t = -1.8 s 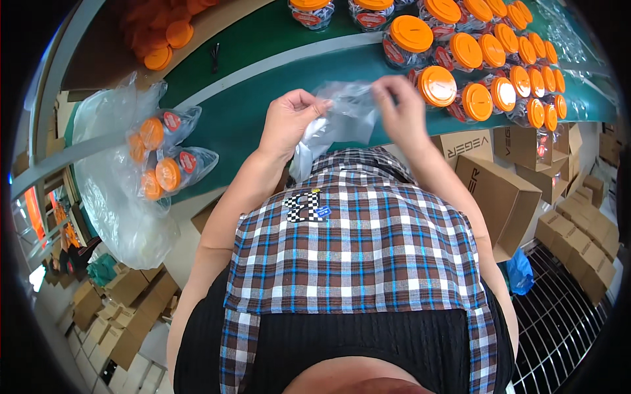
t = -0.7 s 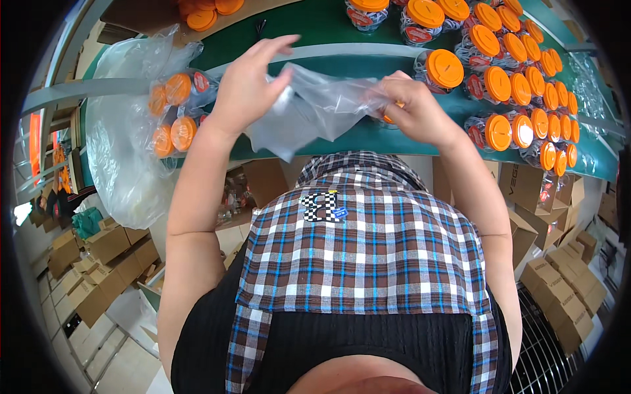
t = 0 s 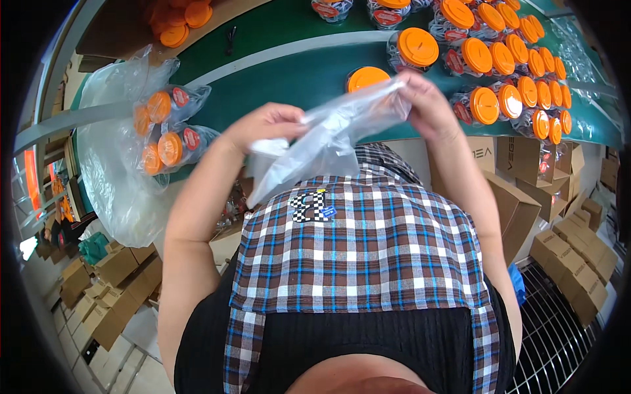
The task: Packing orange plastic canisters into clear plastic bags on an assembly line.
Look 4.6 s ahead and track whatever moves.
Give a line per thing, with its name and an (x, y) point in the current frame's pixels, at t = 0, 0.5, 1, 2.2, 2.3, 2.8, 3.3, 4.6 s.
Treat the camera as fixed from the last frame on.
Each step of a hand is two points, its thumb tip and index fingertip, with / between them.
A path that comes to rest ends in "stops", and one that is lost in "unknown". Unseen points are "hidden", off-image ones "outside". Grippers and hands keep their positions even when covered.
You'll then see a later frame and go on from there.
orange-lidded clear canister: (368, 85) (368, 85) (372, 98) (259, 79) (230, 80) (187, 95) stops
orange-lidded clear canister: (332, 7) (332, 7) (332, 7) (332, 7) (332, 7) (332, 7) (331, 8) (336, 71)
bunch of clear plastic bags: (276, 165) (337, 127) (347, 132) (246, 146) (246, 146) (229, 158) (236, 117) (327, 141)
clear plastic bag: (350, 118) (356, 85) (363, 93) (263, 74) (234, 75) (200, 93) stops
left hand: (303, 132)/(310, 129) (356, 80)/(356, 74) (345, 108)/(342, 98) (275, 124)/(271, 121) (260, 137)/(261, 139) (256, 158)/(256, 146) (246, 109)/(246, 105) (320, 120)/(314, 102)
right hand: (403, 88)/(397, 86) (391, 86)/(390, 89) (384, 101)/(385, 101) (280, 101)/(276, 69) (254, 100)/(249, 68) (273, 28)/(263, 8) (334, 14)/outside (338, 82)/(337, 86)

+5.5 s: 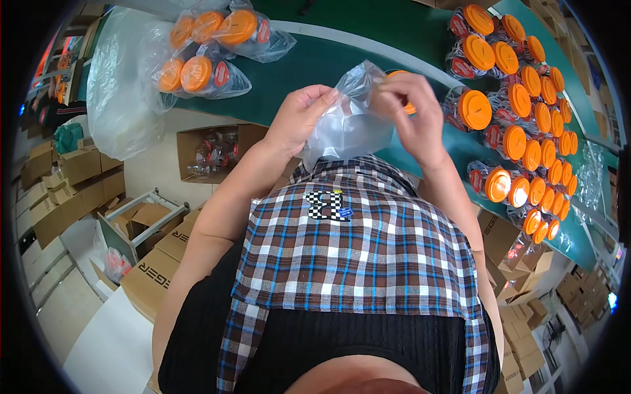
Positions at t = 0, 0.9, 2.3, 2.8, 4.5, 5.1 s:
orange-lidded clear canister: (399, 91) (399, 91) (399, 91) (397, 106) (278, 32) (278, 32)
bunch of clear plastic bags: (337, 130) (317, 112) (354, 142) (357, 153) (290, 114) (370, 103)
clear plastic bag: (359, 91) (352, 99) (384, 98) (391, 102) (284, 39) (292, 37)
left hand: (336, 97)/(343, 103) (307, 61)/(310, 68) (392, 80)/(392, 72) (373, 116)/(370, 104) (275, 90)/(280, 88) (373, 91)/(374, 92)
right hand: (379, 94)/(380, 91) (404, 110)/(407, 113) (415, 85)/(411, 80) (415, 109)/(412, 103) (311, 62)/(318, 45) (399, 84)/(398, 84)

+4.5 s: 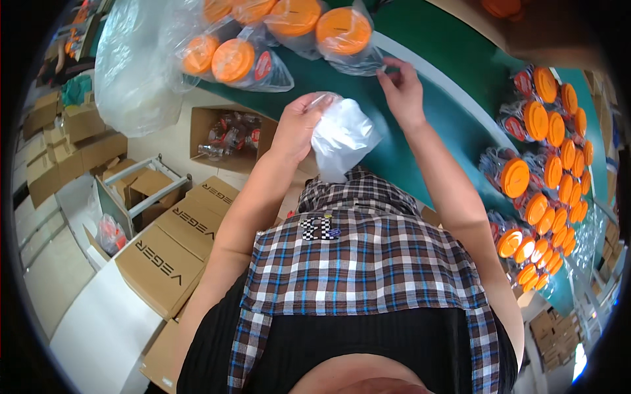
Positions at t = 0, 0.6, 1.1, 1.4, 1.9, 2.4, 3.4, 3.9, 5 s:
bunch of clear plastic bags: (342, 136) (438, 161) (467, 189) (459, 183) (460, 198) (461, 191) (454, 191) (444, 193) (410, 196)
clear plastic bag: hidden hidden hidden (507, 227) (509, 225) (509, 210) (515, 193) (522, 236) (506, 248)
left hand: (334, 106)/(338, 102) (444, 151)/(441, 147) (477, 180)/(477, 163) (463, 152)/(462, 138) (464, 190)/(464, 178) (468, 179)/(461, 172) (476, 178)/(475, 173) (470, 159)/(468, 154) (451, 199)/(450, 192)
right hand: (375, 78)/(386, 61) (468, 147)/(466, 147) (473, 185)/(472, 180) (469, 193)/(469, 188) (471, 194)/(468, 197) (480, 188)/(479, 186) (480, 188)/(477, 184) (517, 222)/(524, 214) (501, 217)/(500, 212)

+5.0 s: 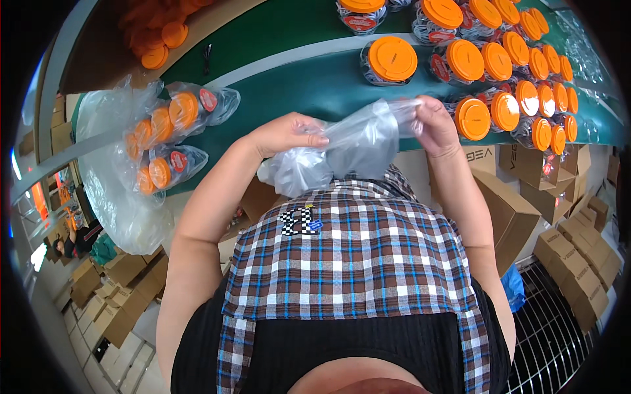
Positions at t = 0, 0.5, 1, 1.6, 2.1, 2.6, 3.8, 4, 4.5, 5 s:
orange-lidded clear canister: (389, 61) (389, 61) (365, 74) (367, 89) (370, 94) (297, 89) stops
bunch of clear plastic bags: (296, 169) (337, 137) (311, 142) (296, 142) (296, 142) (310, 156) (344, 155) (354, 177) (358, 173) (315, 179)
clear plastic bag: (365, 136) (396, 85) (358, 89) (363, 95) (369, 93) (304, 88) stops
clear plastic bag: hidden hidden hidden hidden hidden hidden (355, 143) (375, 130) (370, 129) (352, 129)
left hand: (326, 140)/(329, 135) (356, 67)/(361, 74) (334, 74)/(343, 84) (338, 90)/(336, 77) (347, 114)/(341, 91) (299, 132)/(301, 126) (340, 113)/(350, 114) (354, 131)/(355, 127) (368, 144)/(365, 144) (314, 137)/(312, 134)
right hand: (396, 104)/(389, 102) (409, 45)/(406, 46) (396, 71)/(391, 76) (398, 82)/(399, 72) (373, 118)/(378, 87) (404, 106)/(403, 80) (357, 153)/(360, 153) (373, 151)/(372, 149) (384, 147)/(389, 147) (400, 133)/(405, 129)

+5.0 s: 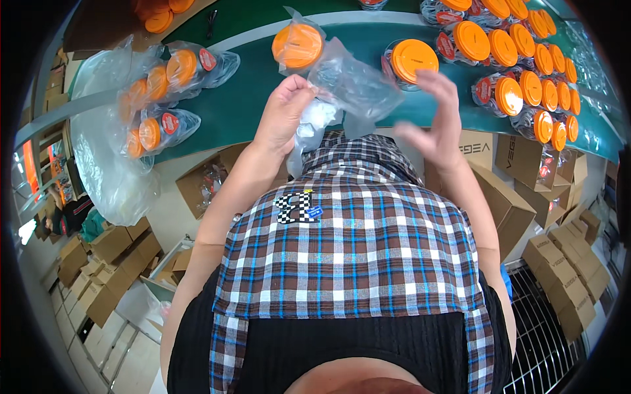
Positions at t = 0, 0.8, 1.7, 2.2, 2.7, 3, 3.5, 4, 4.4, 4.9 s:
orange-lidded clear canister: (300, 47) (300, 47) (300, 47) (300, 47) (300, 47) (300, 47) (227, 90) (170, 121) stops
orange-lidded clear canister: (411, 63) (411, 63) (411, 63) (417, 79) (419, 80) (378, 55) (282, 74) (204, 108) (197, 109) (197, 109)
orange-lidded clear canister: (373, 3) (373, 3) (373, 3) (373, 3) (373, 3) (373, 3) (373, 3) (373, 3) outside (370, 52)
bunch of clear plastic bags: (312, 126) (292, 142) (400, 112) (400, 112) (400, 112) (326, 116) (243, 138) (214, 155) (230, 160) (268, 141)
clear plastic bag: (302, 46) (302, 46) (302, 46) (302, 46) (302, 46) (302, 46) (230, 90) (172, 120) stops
clear plastic bag: (355, 87) (364, 140) (407, 83) (410, 79) (417, 79) (378, 57) (286, 76) (211, 108) stops
left hand: (314, 91)/(312, 88) (319, 158)/(333, 146) (381, 78)/(377, 75) (381, 72)/(375, 65) (388, 95)/(385, 81) (290, 96)/(281, 83) (249, 111)/(239, 99) (202, 140)/(205, 137) (257, 146)/(258, 137) (284, 116)/(289, 106)
right hand: (405, 91)/(410, 88) (404, 120)/(401, 124) (419, 69)/(416, 69) (436, 72)/(424, 62) (412, 105)/(415, 73) (378, 83)/(384, 53) (308, 97)/(298, 71) (236, 120)/(233, 90) outside (364, 60)/(387, 29)

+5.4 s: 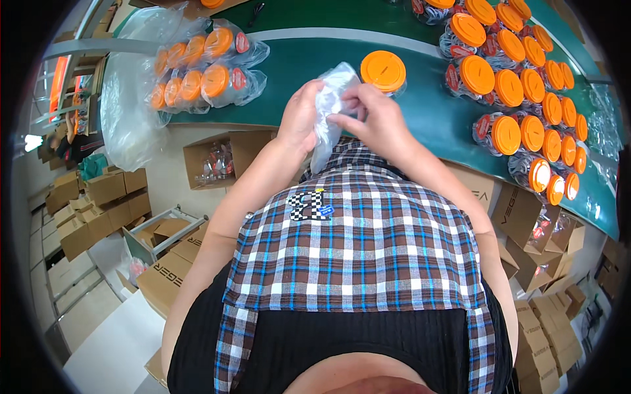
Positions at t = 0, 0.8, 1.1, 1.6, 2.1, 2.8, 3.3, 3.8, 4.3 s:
bunch of clear plastic bags: (331, 108) (256, 132) (209, 124) (182, 112) (212, 111) (260, 110) (316, 131) (377, 97) (397, 81)
clear plastic bag: hidden hidden hidden (276, 95) (295, 86) (343, 114) (370, 123) (393, 92) (390, 94)
left hand: (328, 87)/(331, 81) (311, 95)/(306, 92) (289, 95)/(283, 88) (262, 86)/(262, 78) (273, 87)/(278, 80) (281, 93)/(299, 86) (338, 131)/(347, 126) (362, 83)/(364, 84) (355, 88)/(353, 78)
right hand: (345, 112)/(350, 97) (321, 99)/(321, 98) (305, 89)/(306, 91) (289, 77)/(289, 82) (289, 92)/(285, 75) (361, 123)/(349, 123) (402, 97)/(393, 95) (403, 71)/(399, 66) (413, 80)/(408, 67)

